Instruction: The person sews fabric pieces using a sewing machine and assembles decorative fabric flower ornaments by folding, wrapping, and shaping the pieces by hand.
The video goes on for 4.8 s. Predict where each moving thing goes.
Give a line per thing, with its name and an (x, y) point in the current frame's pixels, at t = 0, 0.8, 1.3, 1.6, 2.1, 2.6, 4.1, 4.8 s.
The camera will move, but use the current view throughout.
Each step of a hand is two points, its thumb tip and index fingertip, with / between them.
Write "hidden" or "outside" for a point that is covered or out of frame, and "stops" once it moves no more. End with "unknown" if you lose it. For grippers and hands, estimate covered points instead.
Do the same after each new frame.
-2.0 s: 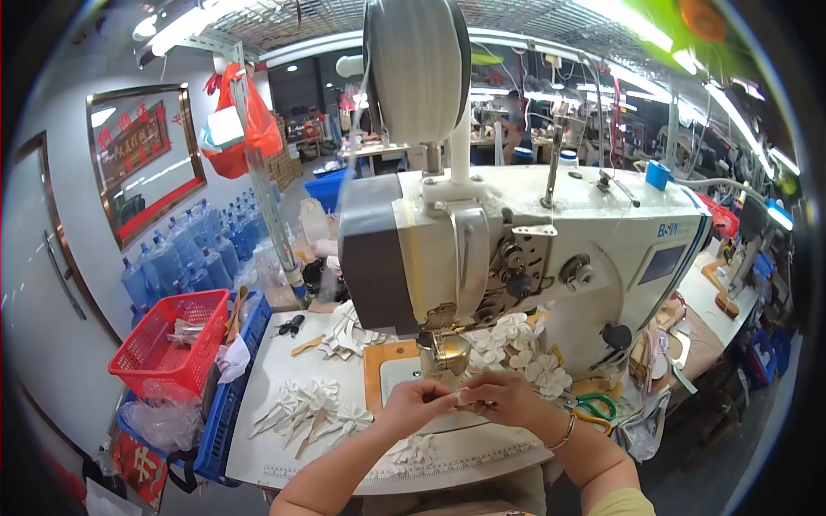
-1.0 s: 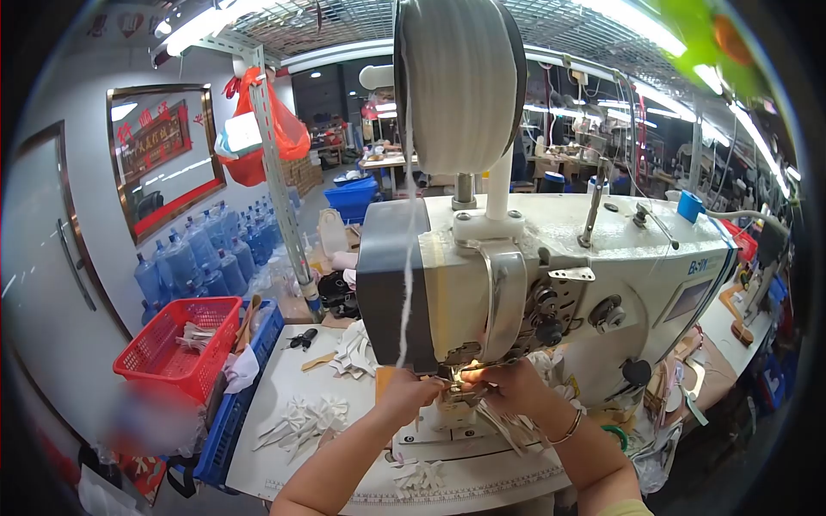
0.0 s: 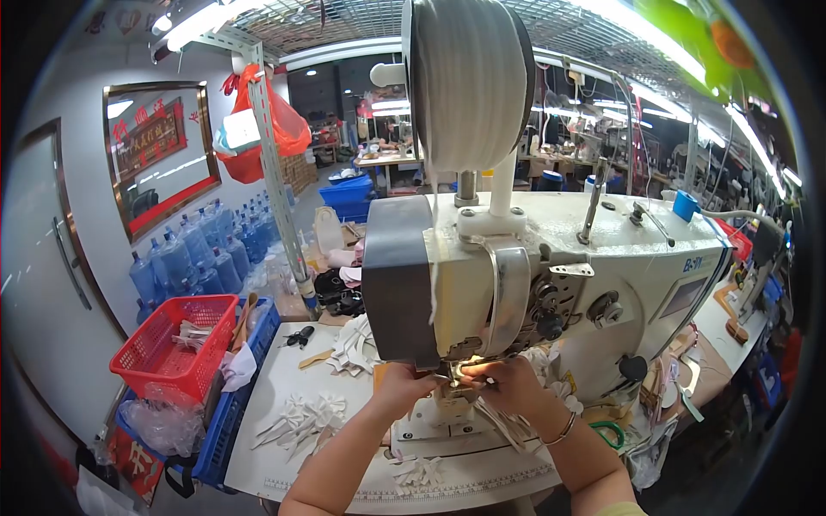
white fabric flower with strap: (454, 377) (423, 404) (403, 419) (408, 422) (303, 410) stops
small dark thread snips: (488, 379) (521, 376) (420, 440) (417, 442) (526, 423) hidden (533, 505) (530, 485)
long white fabric strap: hidden hidden hidden hidden hidden hidden (506, 501) (513, 478)
left hand: (438, 383)/(442, 369) (406, 359)/(408, 361) (398, 439)/(403, 435) (401, 447)/(405, 441) (341, 452)/(325, 428) (376, 458)/(382, 454) (495, 497)/(495, 493) (403, 473)/(400, 468)
right hand: (471, 383)/(470, 374) (500, 384)/(510, 372) (420, 446)/(422, 427) (416, 448)/(421, 436) (507, 428)/(516, 416) (509, 411)/(504, 398) (526, 502)/(518, 494) (519, 487)/(519, 480)

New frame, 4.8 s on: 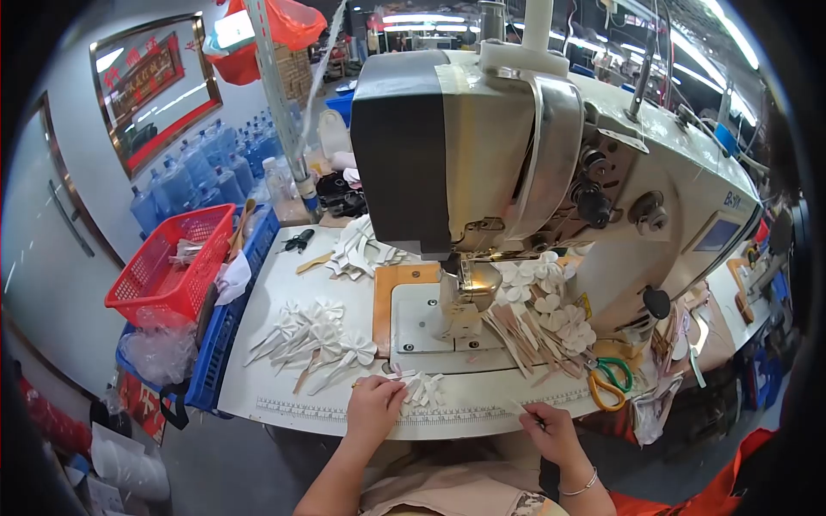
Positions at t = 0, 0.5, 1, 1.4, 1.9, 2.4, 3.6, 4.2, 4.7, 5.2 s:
small dark thread snips: (536, 419) (515, 405) (504, 406) (502, 408) (500, 409) (500, 404) hidden hidden hidden hidden
long white fabric strap: (519, 408) (482, 406) (478, 400) (474, 401) (472, 406) (471, 404) (471, 275) (471, 272) (473, 273) (471, 345)
short white fabric strip: (398, 382) (462, 409) (472, 399) (469, 399) (469, 405) (465, 402) (466, 274) (467, 271) (469, 273) (465, 330)
left hand: (401, 392)/(398, 386) (456, 414)/(455, 407) (467, 409)/(464, 402) (466, 409)/(461, 403) (464, 412)/(460, 407) (466, 410)/(461, 399) (449, 273)/(451, 270) (445, 270)/(448, 266) (444, 273)/(446, 269) (457, 352)/(451, 342)
right hand: (524, 420)/(524, 411) (501, 408)/(495, 403) (491, 412)/(486, 403) (488, 414)/(483, 405) (481, 418)/(481, 409) (481, 410)/(481, 406) (514, 295)/(490, 280) (506, 291)/(489, 276) (506, 294)/(488, 279) (524, 352)/(508, 338)

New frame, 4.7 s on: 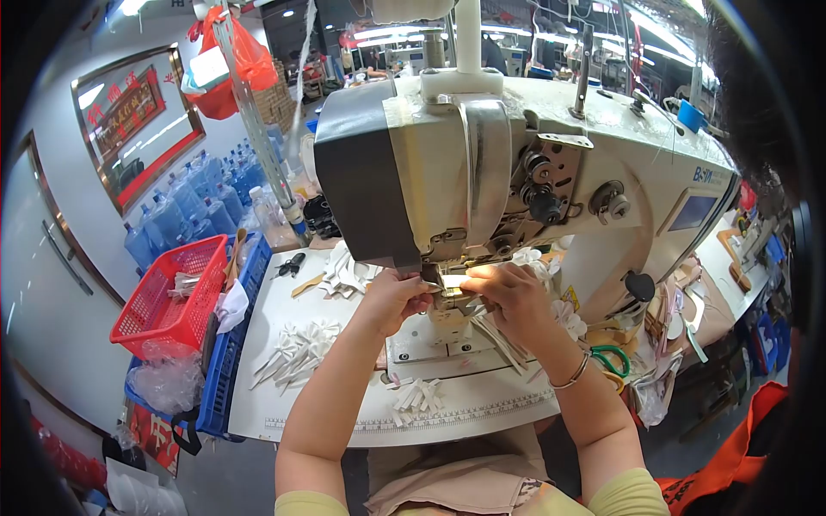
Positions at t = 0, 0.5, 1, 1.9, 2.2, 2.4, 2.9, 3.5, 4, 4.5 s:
small dark thread snips: hidden hidden (476, 391) (490, 390) (552, 319) (536, 339) (481, 396) (488, 377) (471, 378) hidden
long white fabric strap: (453, 280) (457, 348) (455, 381) (450, 411) (453, 437) (450, 435) (455, 402) (456, 410) (436, 407) (443, 386)
short white fabric strip: (449, 280) (451, 334) (451, 390) (443, 411) (432, 420) (435, 415) (449, 381) hidden hidden hidden
white fabric flower: hidden hidden (563, 322) (563, 322) (533, 346) (512, 362) (455, 400) (452, 385) (433, 380) (442, 385)
left hand: (427, 283)/(428, 279) (445, 355)/(438, 346) (447, 410)/(455, 406) (437, 416)/(434, 412) (439, 430)/(428, 402) (438, 423)/(432, 399) (440, 379)/(447, 365) (451, 405)/(456, 378) (441, 389)/(424, 362) (446, 392)/(441, 382)
right hand: (486, 296)/(466, 284) (510, 349)/(491, 337) (472, 401)/(478, 384) (480, 397)/(488, 380) (542, 324)/(550, 312) (538, 317)/(544, 305) (464, 412)/(463, 386) (461, 389)/(464, 382) (446, 385)/(449, 381) (439, 398)/(445, 371)

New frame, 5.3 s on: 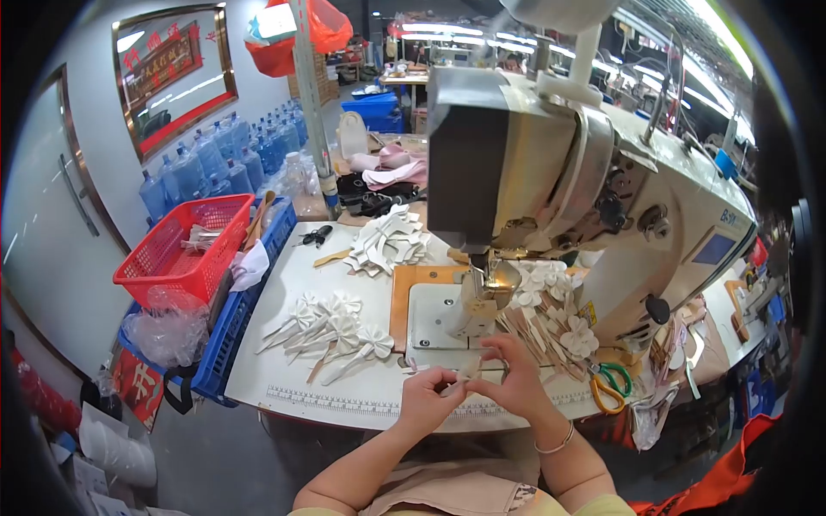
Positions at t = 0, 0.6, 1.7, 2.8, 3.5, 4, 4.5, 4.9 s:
small dark thread snips: hidden (491, 366) hidden (528, 286) (527, 285) (528, 283) (529, 279) (541, 303)
long white fabric strap: (462, 377) hidden (463, 381) (493, 275) (490, 274) (487, 273) (488, 272) (500, 293)
white fabric flower: (467, 368) (462, 363) (468, 392) (498, 279) (492, 276) (491, 277) (493, 272) (501, 294)
left hand: (466, 383)/(462, 380) (459, 379)/(457, 375) (474, 388)/(473, 388) (480, 277)/(478, 269) (476, 278)/(474, 261) (474, 280)/(476, 272) (475, 279)/(472, 275) (480, 308)/(490, 293)
right hand: (469, 378)/(478, 361) (466, 384)/(468, 357) (477, 406)/(463, 378) (502, 290)/(505, 273) (502, 288)/(507, 271) (503, 286)/(507, 273) (504, 279)/(507, 269) (514, 306)/(517, 291)

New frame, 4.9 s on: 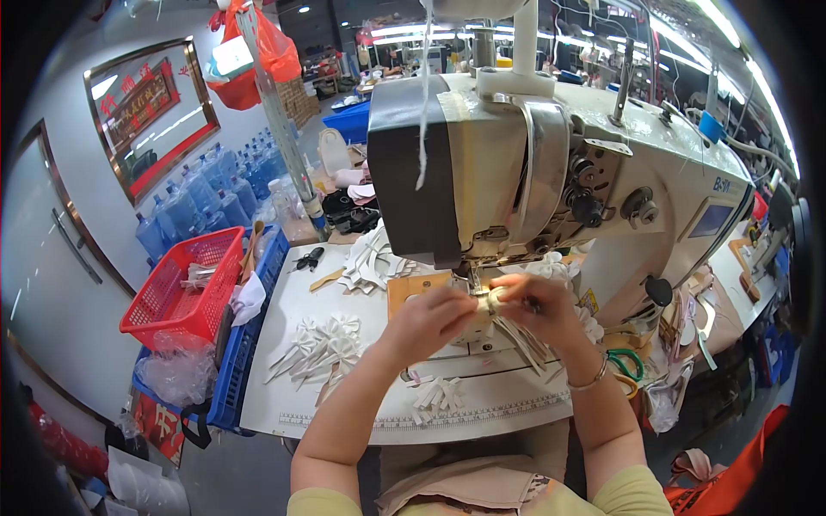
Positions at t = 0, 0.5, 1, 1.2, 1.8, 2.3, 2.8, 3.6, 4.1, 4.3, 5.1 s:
small dark thread snips: (530, 304) (474, 373) (473, 375) (480, 382) (542, 342) hidden hidden (507, 373) (503, 374) (501, 377) hidden
long white fabric strap: (481, 304) (447, 389) (450, 397) (448, 395) (293, 357) (293, 357) (293, 357) hidden hidden hidden hidden
white fabric flower: (487, 302) (456, 350) (457, 357) (455, 356) (312, 335) stops
long white fabric strap: hidden hidden hidden hidden hidden hidden (534, 327) (482, 375) (481, 375) (481, 377) (485, 289)
short white fabric strip: hidden hidden hidden hidden hidden hidden hidden (473, 374) (475, 375) (474, 377) (477, 289)
left hand: (468, 318)/(475, 303) (451, 374)/(456, 369) (455, 381)/(459, 377) (455, 380)/(459, 376) (346, 373)/(334, 353) (453, 411)/(444, 388) (452, 406)/(461, 395) (473, 380)/(471, 375) (470, 379)/(467, 374) (471, 382)/(468, 378) (461, 289)/(459, 289)
right hand: (503, 312)/(504, 296) (476, 385)/(482, 369) (471, 384)/(479, 373) (470, 386)/(479, 375) (531, 344)/(539, 337) (534, 325)/(545, 320) (547, 342)/(543, 337) (493, 383)/(487, 375) (484, 385)/(485, 375) (483, 390)/(484, 380) (517, 301)/(509, 296)

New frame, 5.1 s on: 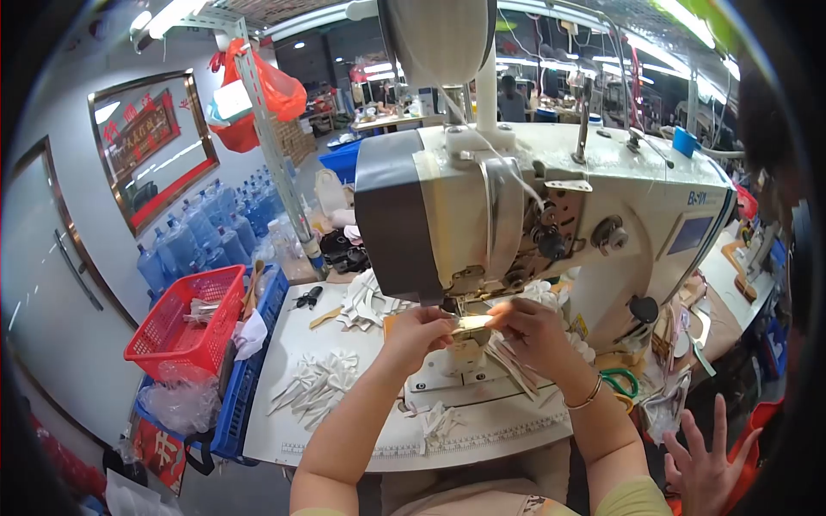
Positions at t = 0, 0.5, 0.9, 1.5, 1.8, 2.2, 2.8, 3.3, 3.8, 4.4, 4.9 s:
small dark thread snips: hidden hidden hidden hidden hidden (484, 403) (508, 408) (549, 375) (580, 345) (514, 387) hidden
long white fabric strap: (472, 321) (472, 315) (471, 314) (472, 320) (471, 383) (470, 399) (477, 422) (468, 442) (476, 452) (480, 404) (465, 389)
short white fabric strip: (465, 322) (466, 316) (466, 315) (466, 321) (463, 392) (467, 407) (472, 425) (451, 426) (465, 435) hidden hidden
white fabric flower: hidden hidden hidden hidden (574, 350) (574, 350) (574, 350) (573, 348) (535, 367) (475, 393) (468, 392)
left hand: (450, 323)/(448, 322) (447, 314)/(448, 312) (450, 307)/(450, 303) (453, 327)/(449, 322) (459, 406)/(462, 401) (462, 422)/(469, 416) (466, 436)/(469, 431) (442, 421)/(446, 411) (463, 434)/(471, 424) (476, 404)/(479, 373) (468, 396)/(461, 368)
right hand: (503, 331)/(494, 327) (512, 325)/(495, 317) (511, 322)/(492, 317) (549, 324)/(542, 319) (537, 388)/(539, 370) (485, 413)/(490, 399) (494, 416)/(500, 404) (546, 375)/(553, 371) (572, 337)/(574, 327) (490, 399)/(491, 391) (497, 409)/(497, 390)

